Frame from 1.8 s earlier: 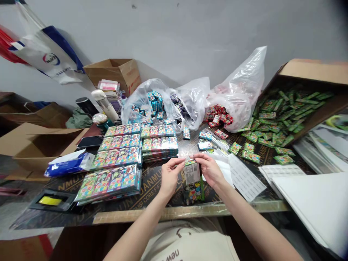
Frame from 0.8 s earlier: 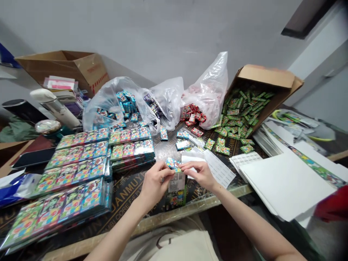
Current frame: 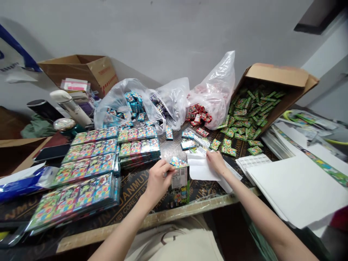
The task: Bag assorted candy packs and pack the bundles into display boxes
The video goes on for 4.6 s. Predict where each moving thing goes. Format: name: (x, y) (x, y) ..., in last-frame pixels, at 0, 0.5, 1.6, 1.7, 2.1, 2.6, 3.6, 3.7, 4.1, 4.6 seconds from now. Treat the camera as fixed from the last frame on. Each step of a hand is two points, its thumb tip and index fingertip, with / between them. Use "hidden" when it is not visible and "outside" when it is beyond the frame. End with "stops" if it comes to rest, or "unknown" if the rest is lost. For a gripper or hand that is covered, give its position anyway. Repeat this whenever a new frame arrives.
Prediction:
clear-bagged candy bundle with label: (180, 183) (179, 186) (155, 183) (152, 187) (167, 182) (171, 185) (172, 189) stops
left hand: (174, 170)/(175, 173) (174, 173)/(174, 175) (163, 203)/(172, 182) (164, 203)/(172, 183) (171, 170)/(175, 160) (169, 165)/(170, 162) (173, 172)/(172, 172) (174, 173)/(173, 173) (171, 176)/(173, 177) (168, 176)/(168, 179)
right hand: (207, 155)/(206, 158) (177, 167)/(181, 169) (202, 156)/(201, 155) (202, 157)/(201, 156) (200, 155)/(199, 156) (200, 157)/(198, 157) (179, 167)/(179, 155) (179, 167)/(180, 155) (183, 165)/(181, 156) (168, 174)/(172, 173)

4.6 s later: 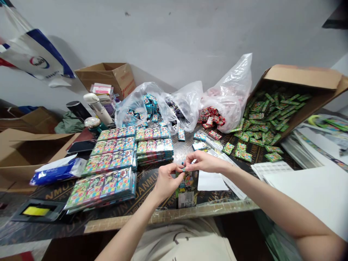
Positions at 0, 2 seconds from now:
left hand: (184, 173)/(184, 176) (199, 179)/(199, 169)

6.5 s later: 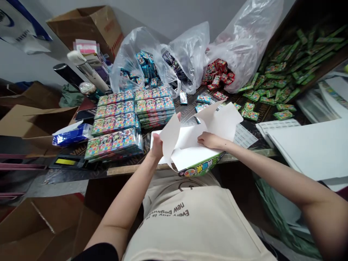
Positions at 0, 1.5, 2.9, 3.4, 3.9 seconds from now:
green printed display box with white inside: (197, 145) (189, 144) (199, 150) (198, 138) (198, 128)
right hand: (199, 142)/(201, 147) (198, 121)/(196, 121) (190, 141)/(181, 120) unknown

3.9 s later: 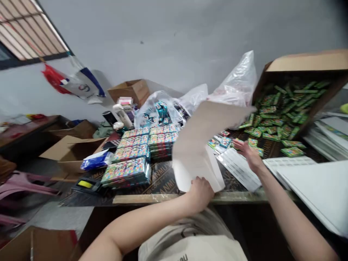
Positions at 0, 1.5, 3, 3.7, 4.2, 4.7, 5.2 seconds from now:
stack of colorful candy bundles: (126, 173) (142, 177) (197, 160) (178, 160) stops
stack of colorful candy bundles: (131, 153) (131, 153) (131, 153) (131, 158) (131, 161) (130, 174) (134, 180)
left hand: (208, 191)/(207, 190) (127, 177)/(132, 177) (180, 165)/(182, 163) unknown

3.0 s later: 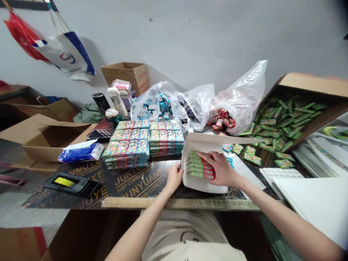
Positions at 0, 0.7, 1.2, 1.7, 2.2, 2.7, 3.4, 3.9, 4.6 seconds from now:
green printed display box with white inside: (206, 165) (214, 171) (214, 171) (214, 171) (214, 171) (214, 171) (212, 163) (205, 163) (203, 169)
stack of colorful candy bundles: (206, 165) (188, 164) (188, 164) (188, 164) (188, 164) (188, 164) (188, 164) (209, 184) (206, 184)
stack of colorful candy bundles: (126, 154) (127, 156) (127, 158) (128, 174) (135, 183) (149, 171) (210, 151) (202, 146) (202, 159)
right hand: (210, 179)/(200, 153) (161, 161)/(158, 157) (142, 153)/(143, 163) (139, 184)/(147, 171) (137, 182)/(134, 154) (151, 191)/(139, 161) (209, 168)/(198, 135) (200, 159)/(193, 133) (200, 169)/(191, 147)

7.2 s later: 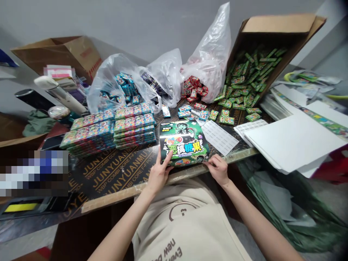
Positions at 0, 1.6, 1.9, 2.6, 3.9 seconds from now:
green printed display box with white inside: (183, 144) hidden (158, 159) (158, 159) (179, 156)
left hand: (170, 166)/(172, 153) (107, 202)/(94, 191) (48, 213)/(33, 222) (47, 212)/(24, 220) (184, 186)/(189, 170)

